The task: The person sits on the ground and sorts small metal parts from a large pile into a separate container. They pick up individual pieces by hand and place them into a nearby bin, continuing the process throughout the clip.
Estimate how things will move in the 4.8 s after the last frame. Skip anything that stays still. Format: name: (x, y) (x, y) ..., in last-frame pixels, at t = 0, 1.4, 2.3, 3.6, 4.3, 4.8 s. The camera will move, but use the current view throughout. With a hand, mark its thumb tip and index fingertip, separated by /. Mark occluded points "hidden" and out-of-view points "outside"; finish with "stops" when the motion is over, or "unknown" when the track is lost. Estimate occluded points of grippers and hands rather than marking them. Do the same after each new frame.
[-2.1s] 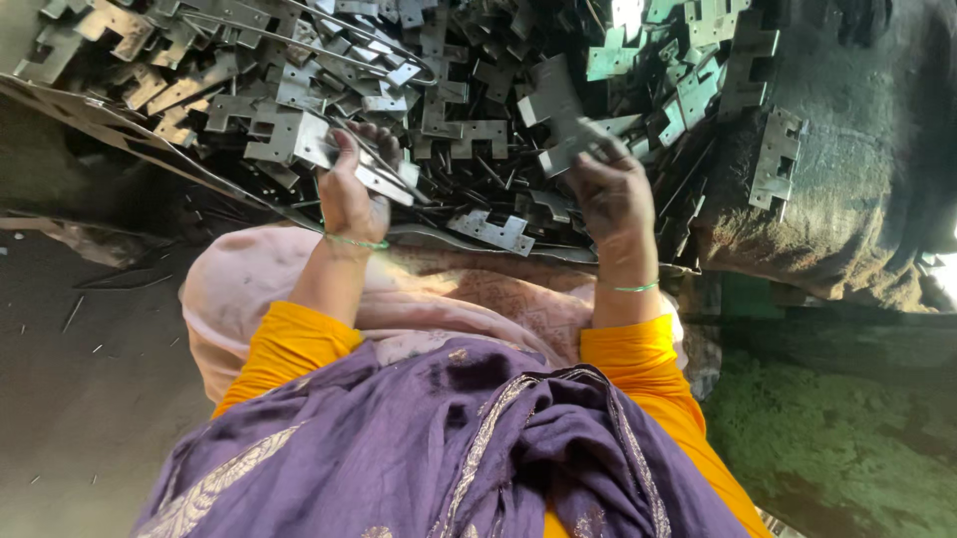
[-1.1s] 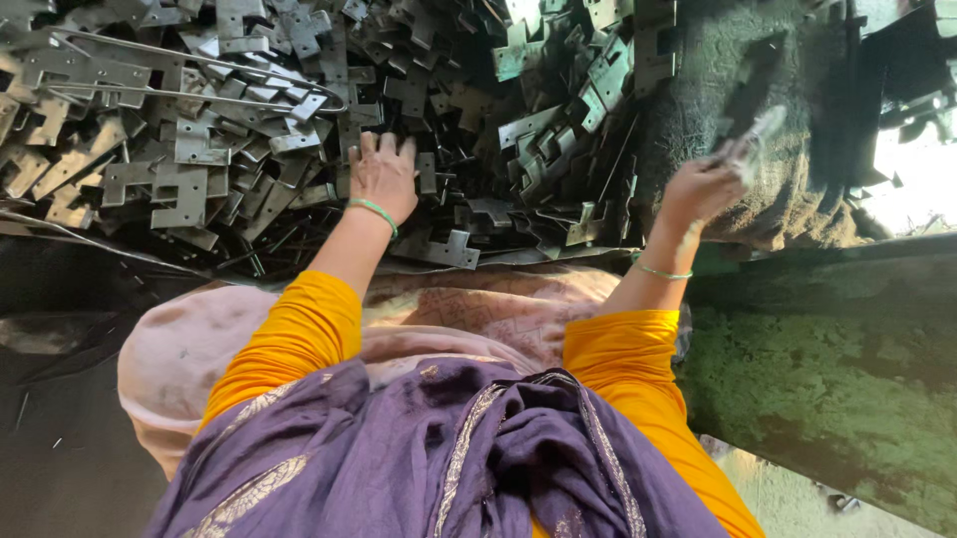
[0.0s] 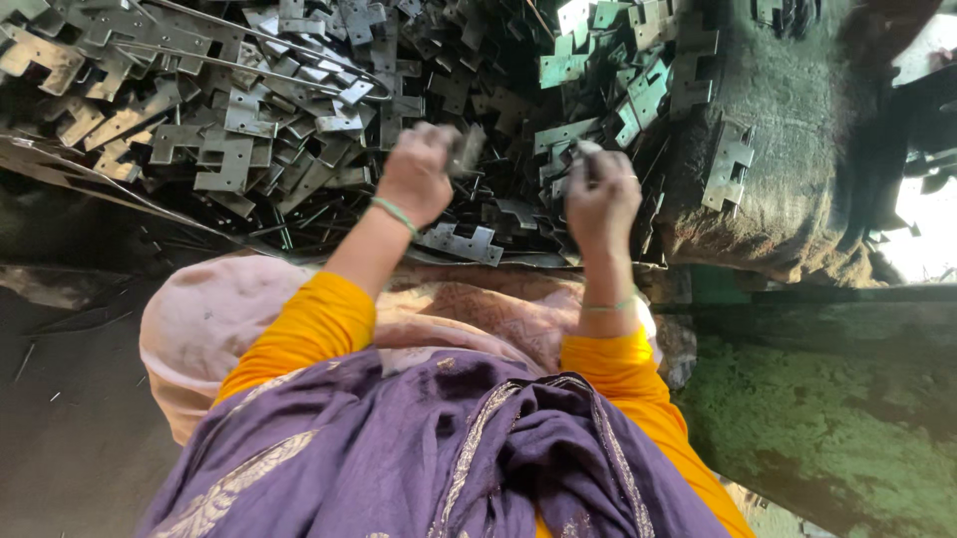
notched steel hinge leaf: (464, 149) (779, 152) (727, 159) stops
notched steel hinge leaf: hidden hidden (343, 126) (552, 130) (774, 141) (770, 160)
notched steel hinge leaf: (461, 244) (461, 244) (479, 222) (552, 130) (774, 141) (770, 160)
notched steel hinge leaf: hidden hidden hidden hidden (425, 129) (376, 111)
left hand: (440, 156)/(455, 136) (414, 141)/(420, 119) (373, 152)/(366, 93) (384, 139)/(349, 95) (393, 106)/(382, 91) (402, 144)/(407, 130)
right hand: (574, 164)/(582, 154) (746, 175)/(756, 169) (527, 242)/(495, 222) (581, 165)/(572, 124) (729, 155)/(750, 137) (604, 210)/(596, 196)

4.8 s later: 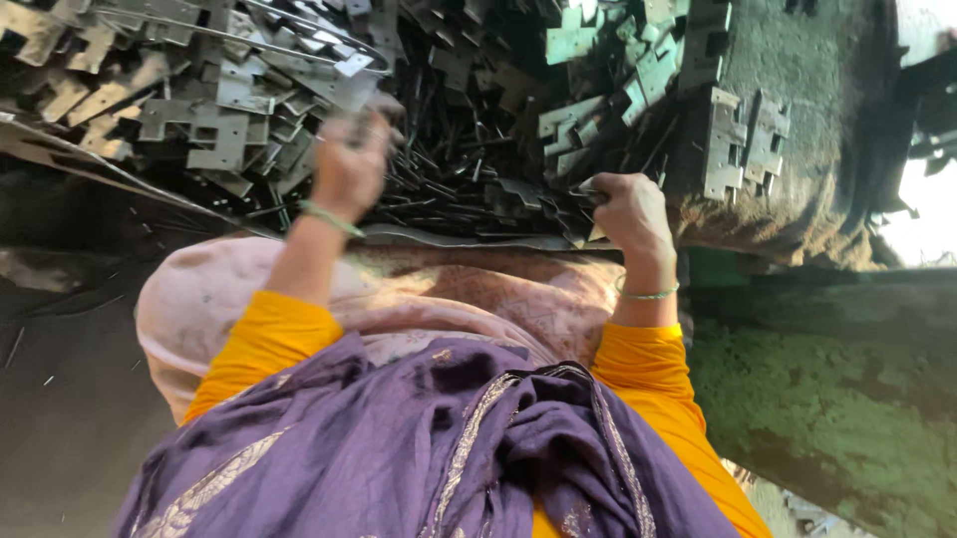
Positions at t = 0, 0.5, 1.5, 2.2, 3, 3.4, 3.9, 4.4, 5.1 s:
notched steel hinge leaf: (356, 96) (462, 171) (399, 176) (682, 106) (796, 151) stops
notched steel hinge leaf: (592, 194) (584, 131) (428, 177) (682, 106) (796, 151) stops
notched steel hinge leaf: hidden hidden hidden hidden (380, 114) (371, 121) (415, 162) (416, 222) (496, 163)
notched steel hinge leaf: hidden hidden hidden hidden hidden hidden (550, 164) (496, 182) (496, 163)
left hand: (385, 130)/(390, 115) (449, 182)/(450, 168) (354, 149)/(399, 138) (369, 158)/(343, 128) (287, 83)/(310, 86) (381, 135)/(376, 106) (420, 163)/(429, 146) (413, 189)/(433, 173) (298, 163)/(264, 138)
right hand: (596, 196)/(587, 181) (616, 115)/(625, 102) (461, 215)/(453, 160) (689, 136)/(696, 109) (607, 120)/(628, 86) (489, 164)/(478, 150) (576, 132)/(556, 111) (492, 183)/(476, 147) (509, 164)/(495, 134)

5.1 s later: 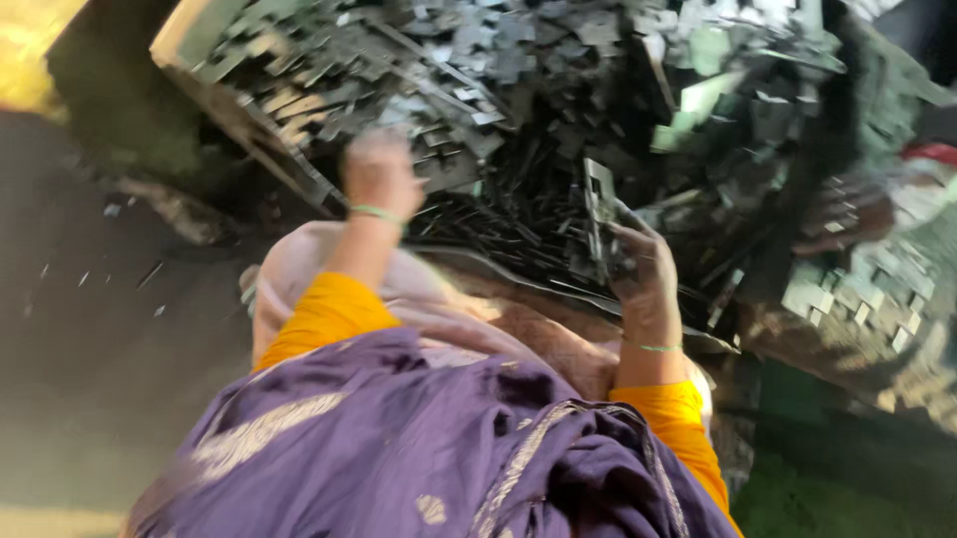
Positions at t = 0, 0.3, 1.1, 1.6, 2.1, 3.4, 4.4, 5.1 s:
notched steel hinge leaf: (601, 217) (607, 203) (918, 290) (920, 303) stops
notched steel hinge leaf: (601, 217) (607, 203) (918, 290) (920, 303) stops
notched steel hinge leaf: hidden (397, 147) (470, 203) (426, 189) (465, 222) (498, 243) (810, 238) (810, 238)
notched steel hinge leaf: hidden hidden hidden hidden hidden hidden (464, 176) (497, 181)
left hand: (427, 181)/(409, 154) (372, 169)/(380, 153) (422, 184)/(417, 177) (420, 197)/(429, 187) (478, 221)/(486, 213) (477, 197)/(502, 213) (436, 195)/(444, 174) (489, 184)/(497, 175)
right hand: (608, 223)/(601, 196) (614, 219)/(624, 191) (926, 303)/(923, 297) (620, 226)/(633, 200) (598, 241)/(589, 228) (505, 284)/(513, 239) (755, 227)/(775, 218) (633, 228)/(635, 219)

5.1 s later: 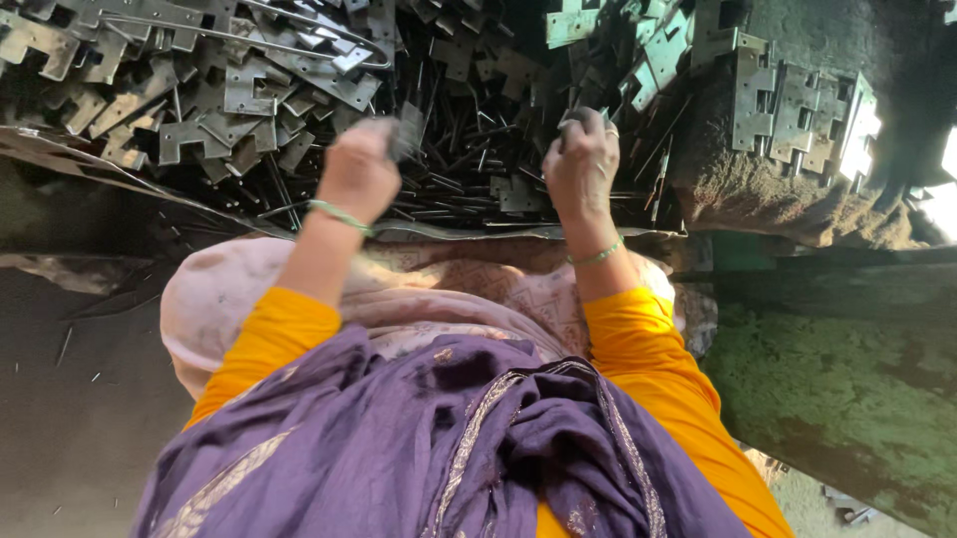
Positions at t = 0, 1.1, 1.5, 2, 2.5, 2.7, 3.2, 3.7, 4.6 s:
notched steel hinge leaf: (398, 134) (315, 199) (401, 209) (610, 85) (773, 66) (772, 80) stops
notched steel hinge leaf: (577, 123) (493, 181) (422, 222) (609, 85) (773, 67) (772, 80) stops
notched steel hinge leaf: hidden hidden hidden hidden hidden (396, 133) (376, 166) (325, 130) (366, 154)
notched steel hinge leaf: hidden hidden hidden hidden hidden hidden (614, 65) (518, 150) (456, 153)
left hand: (390, 140)/(397, 127) (313, 160)/(329, 144) (381, 176)/(419, 164) (433, 172)/(408, 110) (381, 166)/(384, 143) (379, 172)/(387, 144) (371, 177)/(369, 160) (341, 132)/(328, 119) (292, 142)/(287, 135)
right hand: (561, 140)/(559, 129) (513, 194)/(512, 165) (443, 263)/(427, 217) (633, 150)/(640, 107) (733, 93)/(768, 58) (661, 68)/(706, 15) (577, 123)/(589, 78) (581, 107)/(579, 103) (463, 160)/(461, 112)

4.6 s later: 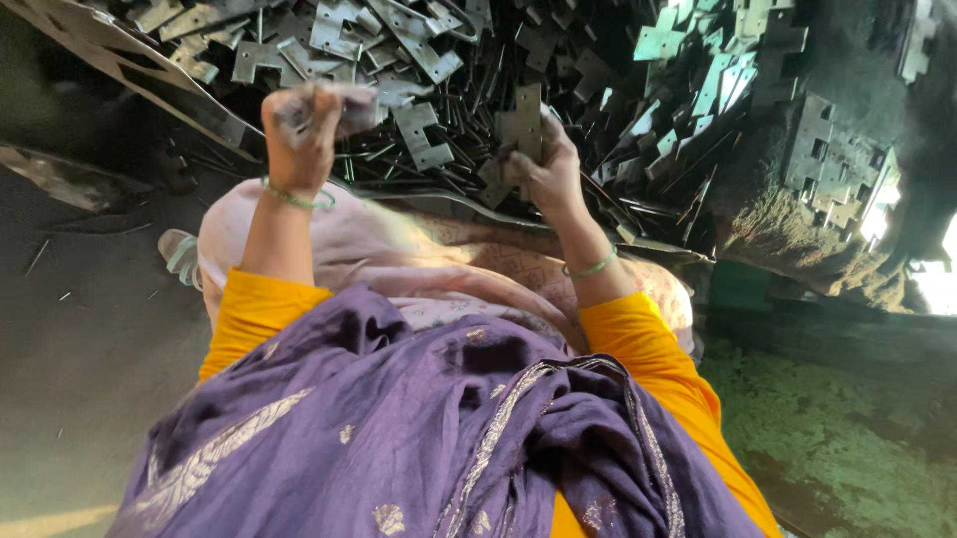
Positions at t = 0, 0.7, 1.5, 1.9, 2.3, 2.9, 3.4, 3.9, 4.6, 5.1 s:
notched steel hinge leaf: (516, 142) (466, 116) (540, 151) (607, 167) (916, 186) (907, 154) hidden hidden hidden hidden
notched steel hinge leaf: (341, 108) (272, 124) (482, 194) (607, 167) (916, 186) (907, 154) hidden hidden hidden hidden
notched steel hinge leaf: hidden hidden hidden hidden (477, 151) (404, 86) (412, 154) (394, 127) (553, 159) (744, 118)
notched steel hinge leaf: hidden hidden hidden hidden (501, 175) (501, 175) (537, 172) (644, 135) (549, 157) (720, 119)
left hand: (356, 92)/(353, 84) (295, 112)/(285, 59) (471, 173)/(490, 156) (509, 202)/(515, 150) (449, 200)/(460, 159) (392, 74)/(407, 71) (422, 165)/(428, 159) (408, 96)/(407, 87) (464, 167)/(450, 113) (368, 100)/(391, 99)
right hand: (511, 151)/(521, 103) (501, 139)/(487, 112) (529, 197)/(527, 183) (600, 186)/(598, 152) (873, 168)/(907, 147) (657, 153)/(665, 127) (557, 171)/(560, 134) (647, 177)/(663, 166) (568, 185)/(569, 146) (723, 164)/(737, 137)

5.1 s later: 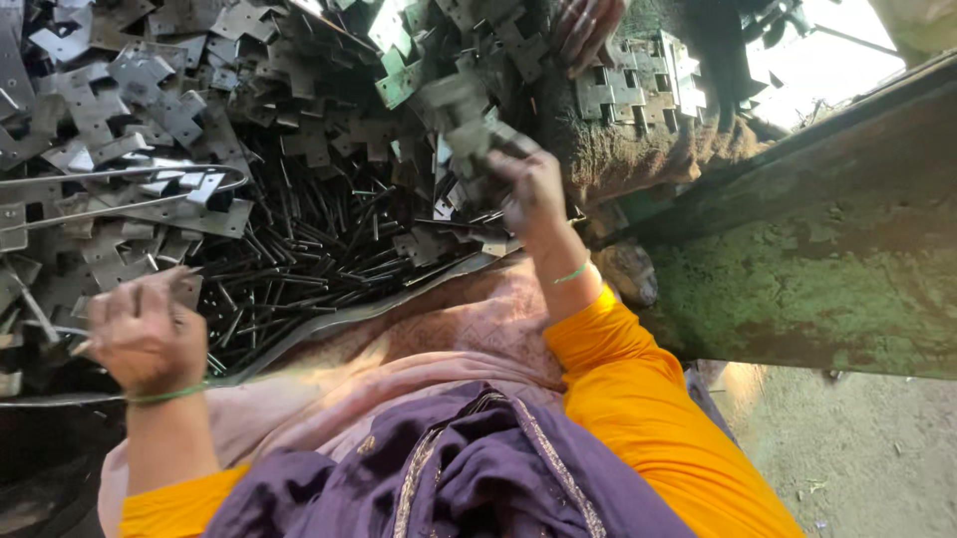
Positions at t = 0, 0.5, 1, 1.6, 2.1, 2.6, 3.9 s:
notched steel hinge leaf: (464, 127) (598, 91) (571, 97) (571, 97) hidden hidden hidden
notched steel hinge leaf: (464, 127) (598, 91) (571, 97) (571, 97) hidden hidden hidden
notched steel hinge leaf: (157, 296) (162, 302) (269, 291) (245, 314) (119, 350) (250, 331) (612, 70)
notched steel hinge leaf: hidden hidden hidden (370, 255) (420, 195) (264, 331) (612, 70)
left hand: (161, 298)/(181, 285) (57, 299)/(89, 286) (278, 292)/(281, 281) (262, 304)/(266, 298) (146, 296)/(146, 283) (288, 291)/(314, 274) (132, 255)/(141, 250)
right hand: (492, 158)/(490, 131) (586, 109)/(593, 69) (445, 233)/(435, 228) (410, 243)/(403, 230) (455, 148)/(450, 133) (355, 341)/(310, 303) (601, 109)/(612, 77)

